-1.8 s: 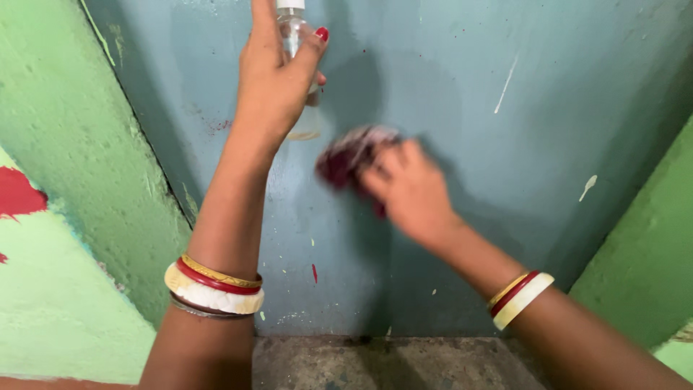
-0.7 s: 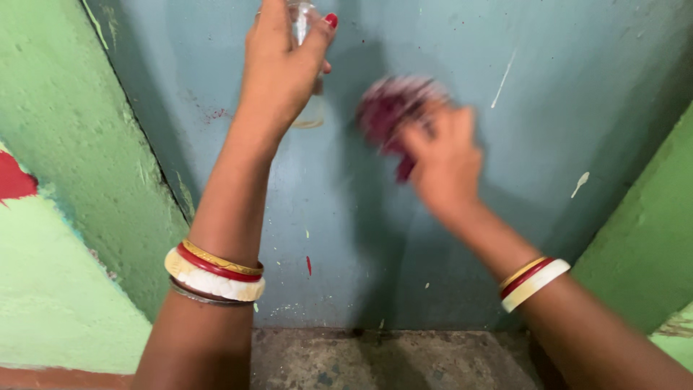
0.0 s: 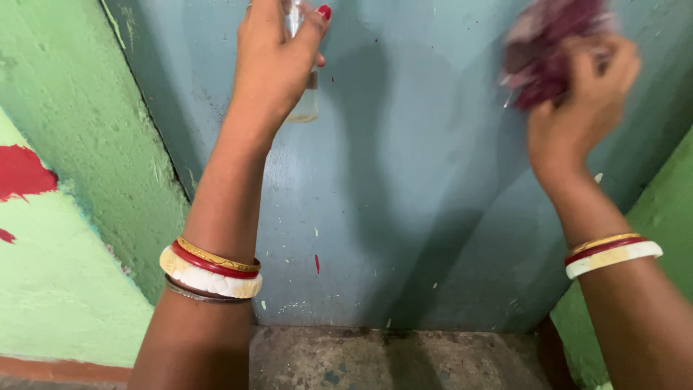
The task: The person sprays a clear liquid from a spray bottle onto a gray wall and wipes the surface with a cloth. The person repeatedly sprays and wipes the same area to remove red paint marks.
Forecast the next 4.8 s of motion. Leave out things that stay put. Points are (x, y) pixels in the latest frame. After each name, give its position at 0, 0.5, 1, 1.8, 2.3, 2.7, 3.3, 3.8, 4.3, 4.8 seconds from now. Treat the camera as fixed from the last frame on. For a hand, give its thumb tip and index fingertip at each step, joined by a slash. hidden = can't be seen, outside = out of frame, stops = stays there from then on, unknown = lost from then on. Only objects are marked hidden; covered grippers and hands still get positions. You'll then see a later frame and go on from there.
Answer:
clear spray bottle: (298, 35) (300, 41) (270, 32) (277, 41) (260, 39) (252, 37) (174, 9) (248, 35) (267, 17) (298, 19)
maroon checked cloth: (554, 49) (365, 120) (447, 70) (342, 114) (500, 23) (386, 10) outside (311, 203) (517, 26) (370, 42)
left hand: (321, 12)/(305, 4) (327, 18)/(306, 8) (292, 5)/(278, 1) (303, 21)/(279, 6) (281, 26)/outside (270, 33)/outside outside (268, 19)/outside outside (313, 8)/outside
right hand: (554, 100)/(552, 61) (394, 142)/(372, 124) (470, 100)/(450, 79) (371, 131)/(344, 109) (510, 78)/(498, 34) outside (254, 24)/outside (326, 224)/(300, 207) (534, 74)/(526, 20) (388, 89)/(369, 50)

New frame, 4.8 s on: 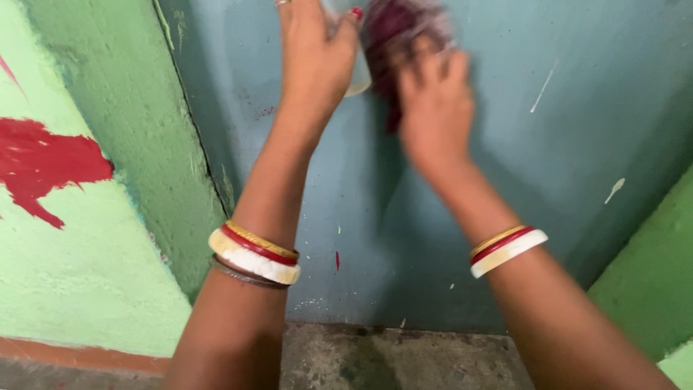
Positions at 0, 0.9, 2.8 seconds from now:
clear spray bottle: (337, 22) (308, 42) (348, 101)
maroon checked cloth: (403, 46) (575, 30) (394, 89)
left hand: (352, 12)/outside (327, 19)/(318, 28) (362, 94)/(329, 55)
right hand: (417, 91)/(401, 53) (575, 78)/(604, 12) (410, 120)/(394, 96)

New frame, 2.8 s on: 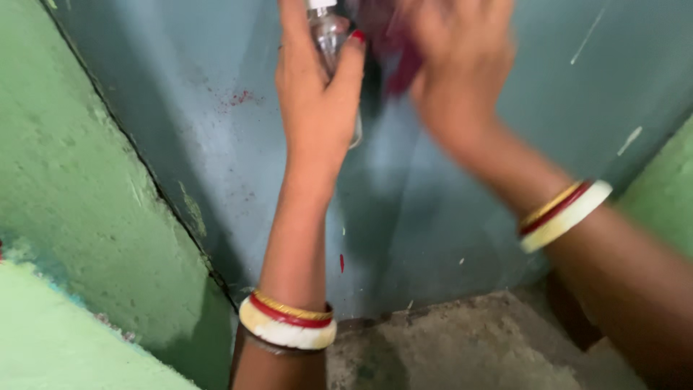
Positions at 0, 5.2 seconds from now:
clear spray bottle: (334, 54) (297, 122)
maroon checked cloth: (392, 30) (376, 46)
left hand: (351, 43)/outside (308, 113)/(241, 54)
right hand: (415, 72)/(394, 41) (401, 51)/(390, 23)

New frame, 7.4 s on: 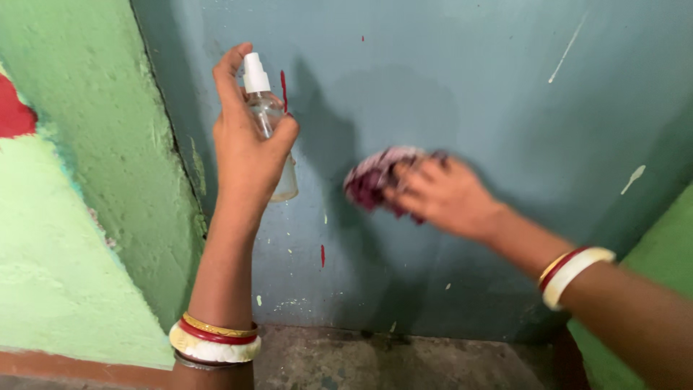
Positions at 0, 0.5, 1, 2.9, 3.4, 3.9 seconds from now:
clear spray bottle: (270, 127) (273, 119) (229, 97) (241, 102) (255, 106) (245, 94)
maroon checked cloth: (390, 181) (343, 119) (281, 37) (317, 156) (475, 62) (373, 55)
left hand: (284, 119)/(241, 49) (286, 112)/(240, 36) (242, 97)/(182, 21) (259, 110)/(192, 32) (272, 101)/(215, 42) (266, 90)/(205, 36)

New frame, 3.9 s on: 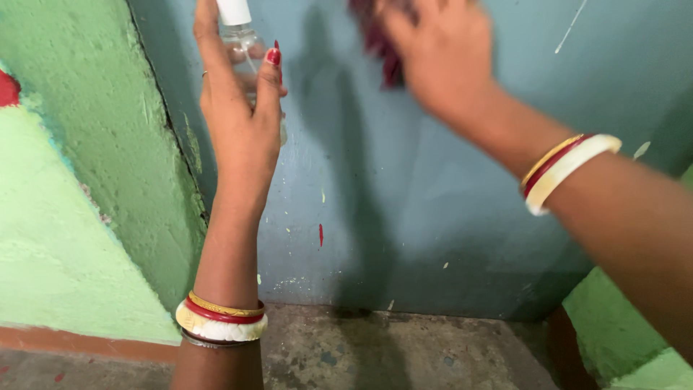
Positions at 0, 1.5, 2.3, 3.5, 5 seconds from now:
clear spray bottle: (249, 65) (262, 71) (262, 68) (254, 77) (271, 80)
maroon checked cloth: (381, 28) (336, 61) (483, 15) outside (394, 8)
left hand: (271, 62)/(208, 1) (285, 67)/(224, 10) (286, 69)/(226, 10) (280, 86)/outside (295, 94)/(247, 2)
right hand: (398, 43)/(383, 28) (354, 97)/(331, 74) (514, 14)/(508, 3) outside (417, 1)/outside

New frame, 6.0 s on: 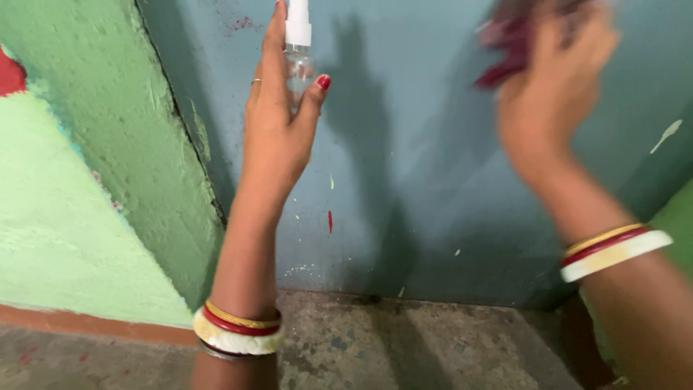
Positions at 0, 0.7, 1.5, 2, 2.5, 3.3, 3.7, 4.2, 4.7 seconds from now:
clear spray bottle: (298, 76) (303, 88) (312, 98) (342, 106) (353, 103) (266, 104) (335, 116) (340, 132) (351, 141)
maroon checked cloth: (525, 32) (506, 89) (503, 126) (459, 84) (492, 175) (492, 184) (489, 184) (509, 168) (505, 104)
left hand: (322, 84)/(275, 2) (326, 114)/(280, 44) (327, 110)/(293, 71) (351, 121)/(330, 78) (363, 112)/(333, 68) (283, 98)/(222, 55) (353, 115)/(304, 53) (355, 140)/(316, 60) (366, 143)/(337, 78)
right hand: (539, 74)/(540, 18) (518, 131)/(494, 102) (514, 171)/(496, 142) (484, 116)/(467, 74) (496, 218)/(484, 183) (486, 218)/(487, 167) (484, 217)/(484, 168) (502, 208)/(516, 160) (487, 154)/(504, 93)

